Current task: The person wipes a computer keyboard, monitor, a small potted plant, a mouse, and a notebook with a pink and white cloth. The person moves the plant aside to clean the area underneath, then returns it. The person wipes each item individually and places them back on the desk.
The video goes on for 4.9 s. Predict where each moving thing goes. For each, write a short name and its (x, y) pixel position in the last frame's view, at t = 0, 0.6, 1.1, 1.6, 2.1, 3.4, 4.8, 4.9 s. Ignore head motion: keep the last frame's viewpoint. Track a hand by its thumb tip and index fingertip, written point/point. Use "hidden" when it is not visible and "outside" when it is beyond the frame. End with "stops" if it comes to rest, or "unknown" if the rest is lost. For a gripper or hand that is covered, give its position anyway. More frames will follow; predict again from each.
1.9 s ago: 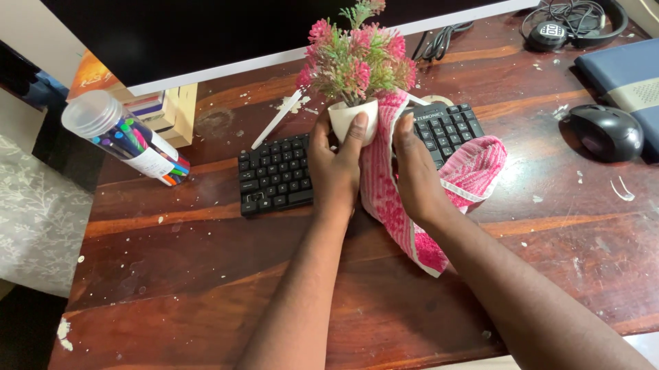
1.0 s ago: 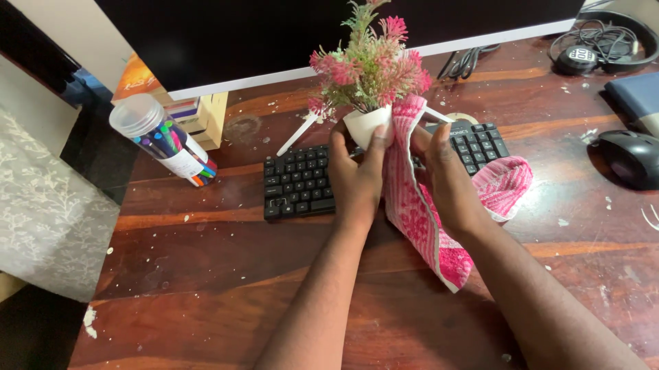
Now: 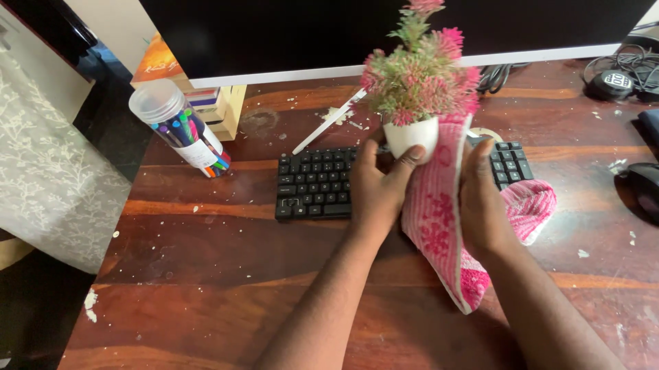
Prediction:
small plant with pink flowers in white pot: (416, 92) (414, 97) (432, 108) (428, 110) (411, 109) (440, 120) (414, 109) (419, 111)
pink and white cloth: (443, 216) (437, 219) (445, 224) (446, 223) (445, 238) (454, 237) (433, 240) (436, 240)
left hand: (422, 152)/(395, 133) (425, 151)/(402, 127) (445, 165)/(420, 138) (449, 170)/(425, 141) (430, 161)/(401, 135) (462, 172)/(444, 149) (431, 154)/(402, 134) (434, 154)/(404, 134)
right hand: (490, 141)/(425, 127) (464, 156)/(440, 132) (475, 147)/(442, 131) (474, 144)/(438, 147) (419, 165)/(432, 154) (488, 145)/(469, 128) (441, 164)/(433, 129) (444, 162)/(436, 129)

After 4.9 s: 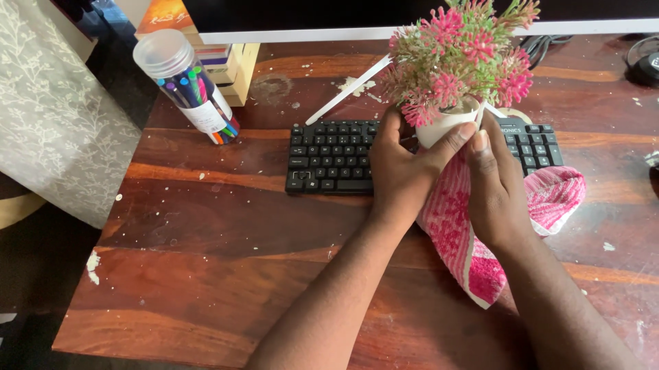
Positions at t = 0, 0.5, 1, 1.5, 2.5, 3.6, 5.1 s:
small plant with pink flowers in white pot: (456, 79) (464, 79) (458, 78) (468, 82) (466, 87) (479, 90) (477, 92)
left hand: (468, 128)/(435, 105) (473, 133)/(443, 104) (467, 129)/(438, 107) (473, 133)/(448, 111) (478, 138)/(462, 113) (480, 141)/(460, 111) (472, 134)/(457, 102)
right hand: (480, 136)/(470, 102) (492, 131)/(473, 104) (486, 131)/(469, 106) (506, 127)/(471, 109) (484, 134)/(476, 101) (491, 129)/(483, 111) (476, 125)/(480, 116)

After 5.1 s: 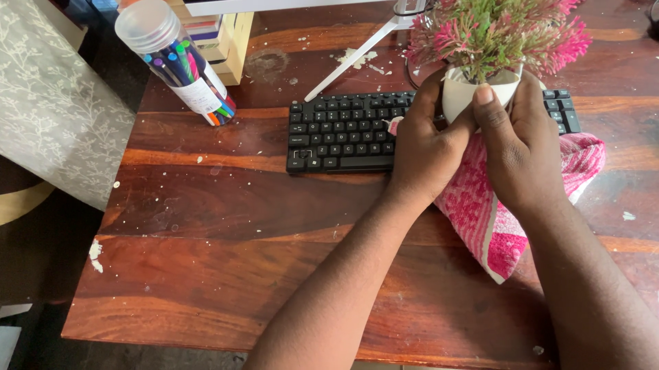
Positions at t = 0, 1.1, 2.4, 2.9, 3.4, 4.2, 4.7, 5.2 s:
small plant with pink flowers in white pot: (486, 53) (489, 58) (469, 57) (489, 70) (484, 73) (483, 71) (476, 65) (461, 60)
left hand: (480, 101)/(464, 67) (482, 102)/(465, 69) (482, 110)/(453, 82) (488, 127)/(482, 102) (457, 123)/(462, 94) (458, 120)/(452, 87) (472, 118)/(450, 90) (471, 112)/(445, 89)
right hand: (486, 90)/(490, 81) (488, 91)/(493, 78) (492, 95)/(492, 94) (484, 121)/(462, 91) (472, 122)/(454, 101) (469, 119)/(466, 108) (471, 114)/(463, 97) (465, 111)/(470, 122)

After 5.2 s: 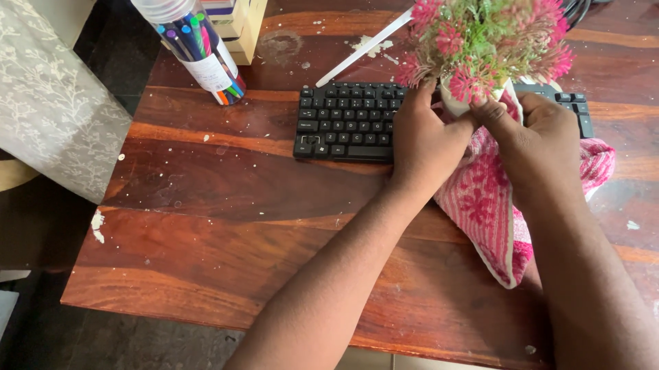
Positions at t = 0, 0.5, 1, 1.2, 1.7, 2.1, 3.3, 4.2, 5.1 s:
small plant with pink flowers in white pot: (481, 51) (470, 56) (468, 58) (473, 59) (474, 57) (464, 44) (622, 21) outside outside
pink and white cloth: (488, 195) (494, 194) (490, 198) (488, 195) (493, 189) (491, 210) (507, 206) stops
left hand: (487, 106)/(461, 81) (482, 109)/(453, 81) (475, 108)/(448, 82) (484, 109)/(451, 82) (485, 102)/(450, 76) (477, 86)/(443, 67) (530, 126)/(498, 67) (523, 138)/(501, 95) (519, 141)/(496, 98)
right hand: (480, 105)/(484, 117) (497, 98)/(498, 97) (481, 104)/(501, 97) (495, 89)/(500, 100) (534, 81)/(504, 102) (476, 113)/(469, 122) (524, 87)/(568, 52) (638, 96)/outside (629, 106)/outside

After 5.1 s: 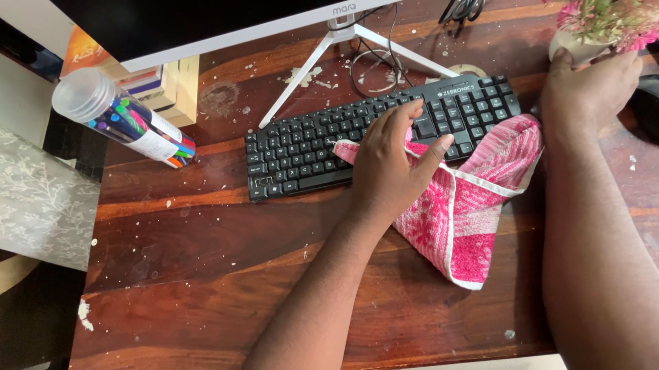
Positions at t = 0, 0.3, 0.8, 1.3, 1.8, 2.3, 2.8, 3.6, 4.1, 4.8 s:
small plant with pink flowers in white pot: (597, 26) (594, 24) (601, 13) (631, 1) (635, 0) (647, 0) stops
pink and white cloth: (461, 200) (461, 200) (461, 200) (461, 200) (461, 200) (458, 211) (466, 230) (454, 211) (435, 208) (495, 196)
black computer mouse: (648, 105) (648, 105) (648, 105) (648, 105) (648, 105) outside (609, 125) (371, 127) (382, 135) (376, 133)
left hand: (449, 139)/(420, 104) (448, 139)/(418, 105) (445, 138)/(418, 104) (443, 141)/(415, 109) (444, 142)/(415, 110) (414, 137)/(421, 101) (481, 160)/(466, 119) (339, 105)/(383, 90) (363, 122)/(400, 95) (374, 145)/(392, 99)
right hand: (564, 68)/(611, 55) (563, 56)/(606, 46) (559, 50)/(619, 37) (573, 53)/(622, 55) (574, 55)/(616, 61) (622, 114)/outside (569, 144)/(642, 119) (451, 155)/(460, 134) (423, 160)/(415, 131) (427, 145)/(413, 108)

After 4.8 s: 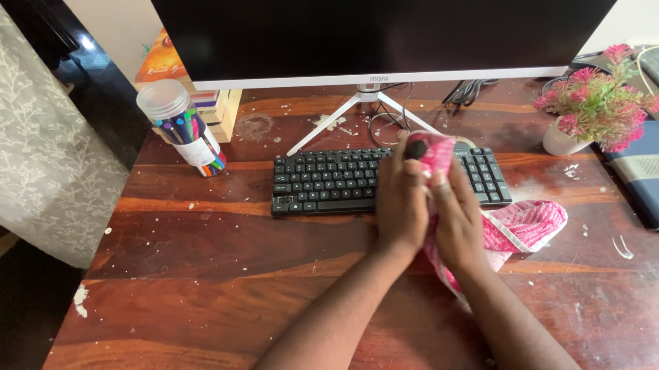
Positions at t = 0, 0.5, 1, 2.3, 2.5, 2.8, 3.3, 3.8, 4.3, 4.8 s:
pink and white cloth: (486, 224) (474, 211) (478, 222) (489, 223) (487, 223) (480, 212) (447, 225) (444, 226) (472, 198) (489, 192)
black computer mouse: (416, 154) (448, 179) (413, 145) (396, 132) (394, 142) (458, 166) (403, 144) (404, 141) (441, 173) (456, 175)
left hand: (411, 163)/(416, 138) (468, 182)/(448, 143) (419, 155)/(400, 124) (403, 140)/(383, 117) (411, 142)/(393, 123) (449, 166)/(451, 144) (414, 142)/(409, 124) (411, 139)/(399, 119) (455, 174)/(426, 151) (467, 176)/(434, 148)
right hand: (442, 175)/(432, 148) (485, 162)/(457, 146) (433, 182)/(422, 166) (429, 180)/(419, 155) (430, 178)/(419, 153) (484, 159)/(461, 140) (447, 178)/(441, 146) (464, 178)/(440, 149) (474, 169)/(451, 163) (489, 164)/(456, 152)

